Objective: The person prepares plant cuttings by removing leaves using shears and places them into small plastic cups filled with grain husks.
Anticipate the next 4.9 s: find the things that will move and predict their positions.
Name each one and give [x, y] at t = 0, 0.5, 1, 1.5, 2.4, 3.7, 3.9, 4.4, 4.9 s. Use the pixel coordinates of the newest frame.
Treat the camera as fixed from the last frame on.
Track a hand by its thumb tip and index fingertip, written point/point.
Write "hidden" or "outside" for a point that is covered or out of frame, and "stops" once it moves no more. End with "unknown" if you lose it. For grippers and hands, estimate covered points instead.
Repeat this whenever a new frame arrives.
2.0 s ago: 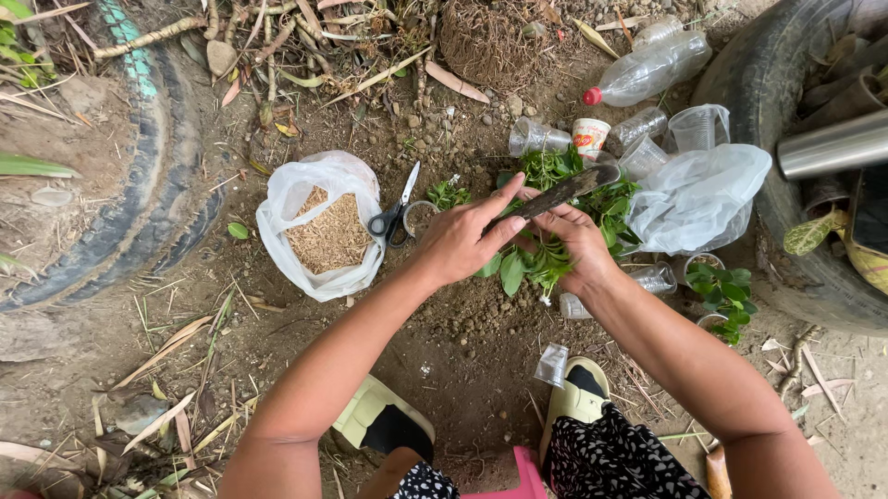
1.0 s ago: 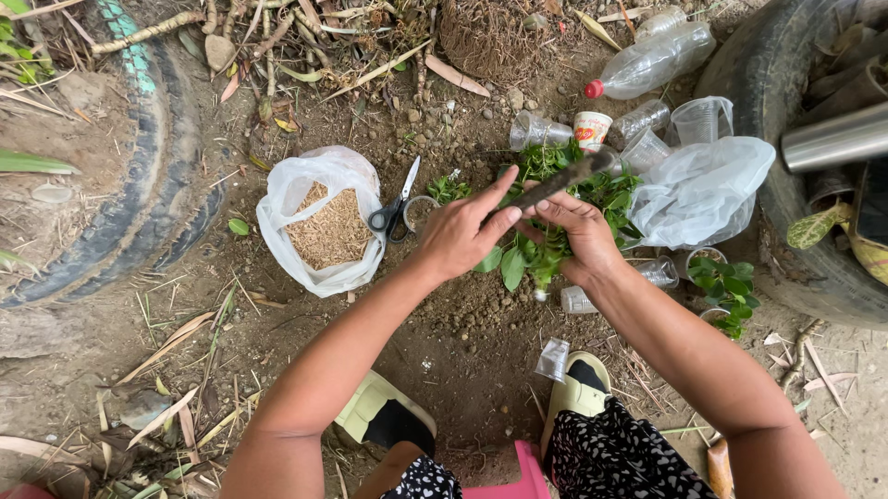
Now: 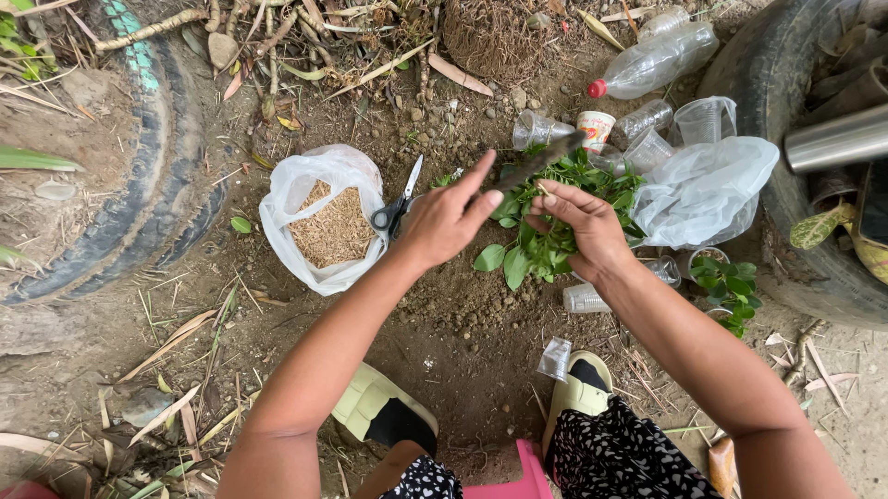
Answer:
knife with dark blade and wooden handle: [511, 177] [535, 211] [531, 200] [508, 187] [511, 194] [490, 159] [514, 194] [532, 204] [531, 208]
small leafy plant cutting: [554, 245] [550, 255] [552, 251] [542, 240] [526, 259] [551, 257] stops
left hand: [494, 192]/[486, 154] [522, 224]/[521, 173] [511, 215]/[508, 171] [492, 203]/[483, 159] [498, 208]/[494, 164] [476, 178]/[483, 157] [493, 210]/[495, 171] [511, 213]/[515, 165] [511, 219]/[509, 168]
right hand: [552, 199]/[545, 186] [536, 212]/[527, 202] [540, 208]/[534, 198] [544, 195]/[536, 182] [529, 216]/[522, 197] [540, 220]/[530, 201] [541, 207]/[536, 193] [534, 221]/[524, 201] [538, 215]/[526, 197]

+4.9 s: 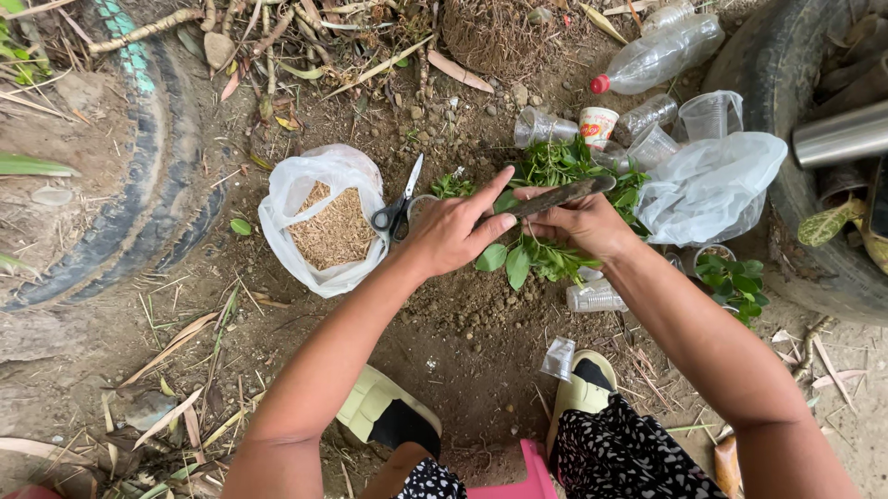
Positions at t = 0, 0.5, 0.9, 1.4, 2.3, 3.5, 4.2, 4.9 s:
knife with dark blade and wooden handle: [530, 207] [505, 185] [519, 195] [527, 205] [470, 245] [454, 276] stops
small leafy plant cutting: [558, 256] [558, 260] [561, 247] [568, 249] [459, 181] [439, 190] [438, 207] [427, 202]
left hand: [509, 218]/[507, 165] [481, 201]/[477, 150] [497, 211]/[489, 157] [504, 216]/[499, 160] [476, 272]/[468, 238] [422, 212]/[414, 211] [421, 221]/[416, 208] [413, 221]/[411, 208]
right hand: [538, 212]/[525, 194] [533, 217]/[518, 197] [544, 193]/[530, 181] [544, 204]/[530, 196] [504, 191]/[500, 188] [458, 212]/[454, 201] [453, 221]/[440, 198] [452, 217]/[438, 200]

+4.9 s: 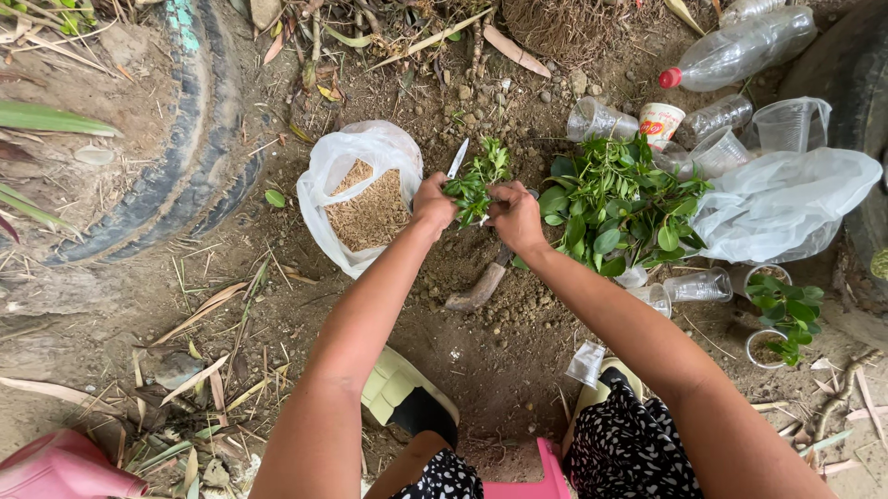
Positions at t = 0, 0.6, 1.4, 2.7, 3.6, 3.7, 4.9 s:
small leafy plant cutting: [470, 190] [467, 189] [467, 220] [471, 213] [473, 197] [472, 206] [461, 197]
left hand: [452, 207]/[451, 194] [458, 208]/[450, 181] [458, 212]/[448, 193] [482, 230]/[478, 172] [471, 203]/[467, 182] [456, 186]/[460, 171] [444, 209]/[452, 203]
right hand: [494, 209]/[482, 189] [491, 212]/[484, 190] [490, 210]/[481, 201] [478, 262]/[482, 236] [490, 209]/[485, 190] [499, 202]/[498, 174] [484, 208]/[479, 190]

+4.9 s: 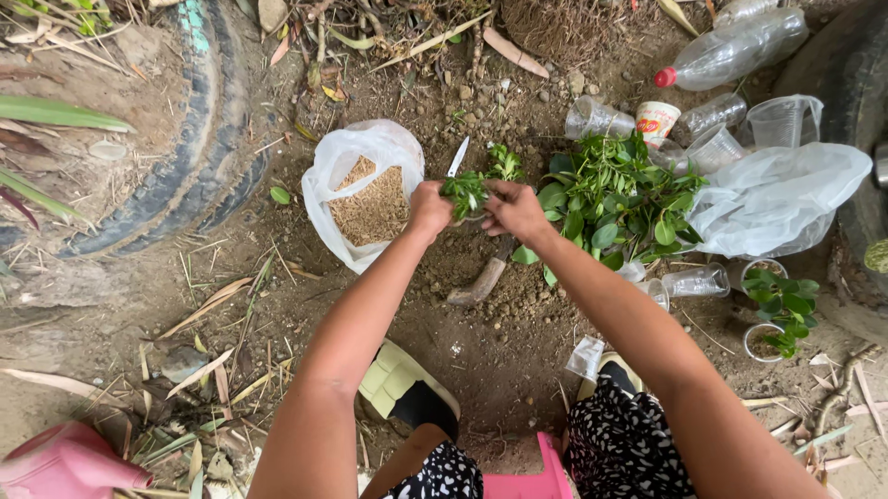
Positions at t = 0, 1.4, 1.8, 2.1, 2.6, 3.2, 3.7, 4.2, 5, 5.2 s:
small leafy plant cutting: [465, 191] [481, 201] [476, 202] [474, 206] [475, 202] [579, 222] [748, 330] [749, 347] [752, 339] [758, 341]
small plastic cup with grain husks: [472, 211] [481, 219] [482, 220] [480, 220] [482, 220] [593, 232] [769, 346] [765, 351] [750, 342] [755, 344]
left hand: [448, 203]/[456, 198] [462, 203]/[469, 198] [463, 214]/[465, 190] [469, 207]/[472, 192] [461, 211]/[471, 192] [561, 230]/[582, 195] [717, 326]/[736, 314] [716, 335]/[737, 319] [715, 326]/[730, 308] [721, 330]/[737, 307]
right hand: [487, 202]/[483, 185] [500, 206]/[493, 190] [497, 216]/[489, 190] [497, 208]/[490, 192] [492, 217]/[486, 190] [596, 235]/[599, 202] [814, 363]/[803, 341] [785, 385]/[783, 358] [760, 380]/[765, 355] [767, 385]/[771, 355]

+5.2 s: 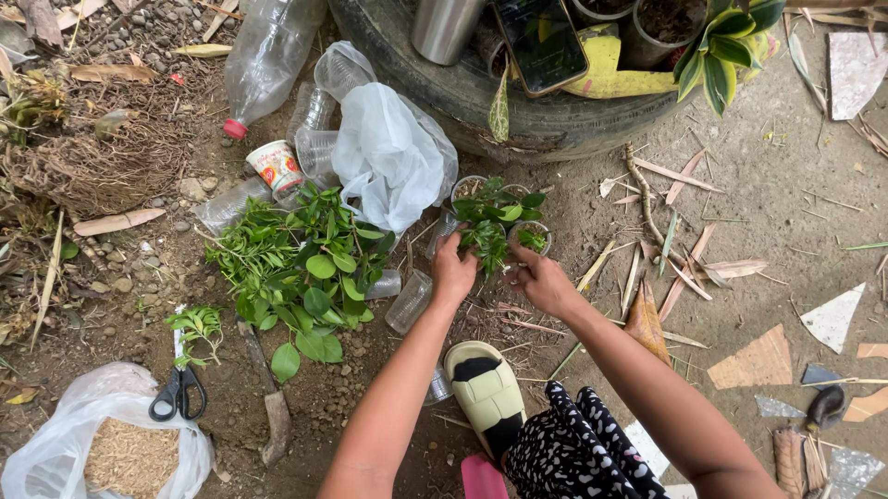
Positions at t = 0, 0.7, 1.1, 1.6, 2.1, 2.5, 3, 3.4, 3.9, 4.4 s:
empty clear ribbed plastic cup: [441, 230] [439, 235] [398, 284] [258, 346] [186, 346] [193, 371] [194, 343] [189, 328] [184, 308] [174, 308]
black-handled scissors: [180, 371] [180, 371] [180, 371] [180, 371] [180, 371] [190, 364] [180, 385] [163, 364] stops
left hand: [473, 252]/[465, 225] [448, 262]/[424, 236] [402, 310]/[377, 270] [252, 404]/[205, 354] [168, 391]/[157, 362] [182, 406]/[181, 402] [193, 415]/[202, 414] [193, 399]/[194, 389] [151, 426]/[129, 410] [160, 429]/[119, 408]
right hand: [523, 269]/[510, 241] [504, 258]/[494, 242] [414, 274]/[413, 248] [294, 318]/[292, 336] [165, 352]/[164, 366] [190, 346]/[175, 379] [197, 328]/[185, 356] [201, 314]/[196, 343] [194, 307]/[182, 329] [188, 310]/[168, 334]

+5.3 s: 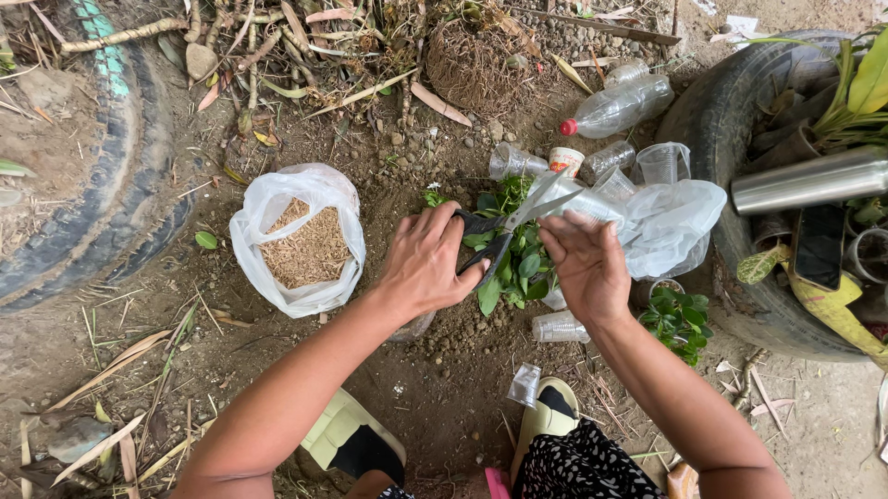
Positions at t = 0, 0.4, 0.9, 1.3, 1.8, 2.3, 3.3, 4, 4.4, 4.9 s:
empty clear ribbed plastic cup: [579, 205] [578, 206] [571, 208] [541, 225] [528, 228] [527, 281] [553, 264] [549, 257] [546, 254] [542, 250]
black-handled scissors: [508, 225] [510, 223] [510, 219] [498, 174] [492, 186] [529, 226] [504, 237] [505, 235] [506, 232] [504, 228]
left hand: [479, 261]/[454, 224] [482, 262]/[455, 222] [489, 259]/[476, 236] [496, 227]/[494, 211] [489, 224]/[488, 196] [506, 255]/[498, 240] [452, 262]/[442, 219] [459, 257]/[445, 226] [462, 256]/[445, 236] [464, 256]/[447, 240]
right hand: [613, 227]/[570, 218] [611, 228]/[565, 222] [602, 231]/[559, 224] [560, 250]/[522, 231] [543, 258]/[510, 241] [516, 266]/[508, 226] [545, 241]/[543, 210] [547, 233]/[546, 204] [544, 230]/[545, 201] [542, 223]/[541, 196]

